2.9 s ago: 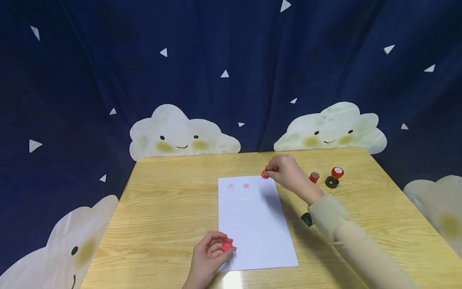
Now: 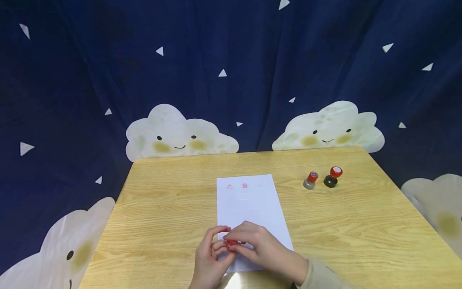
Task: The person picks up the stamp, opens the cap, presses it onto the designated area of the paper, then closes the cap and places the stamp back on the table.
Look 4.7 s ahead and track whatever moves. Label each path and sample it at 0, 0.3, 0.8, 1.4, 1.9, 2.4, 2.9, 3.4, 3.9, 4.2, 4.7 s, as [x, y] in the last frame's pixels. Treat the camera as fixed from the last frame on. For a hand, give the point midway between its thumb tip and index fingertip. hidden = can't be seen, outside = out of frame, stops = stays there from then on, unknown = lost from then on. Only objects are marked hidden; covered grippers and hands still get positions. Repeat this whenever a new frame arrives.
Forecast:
small red stamp: [232, 242] [236, 240] [235, 242] [236, 242] [236, 242] [234, 243] [236, 242] [238, 242] [277, 186] [292, 181] [294, 182]
right hand: [229, 244] [231, 242] [232, 244] [233, 242] [233, 242] [233, 242] [233, 245] [237, 242] [275, 188] [289, 180] [292, 182]

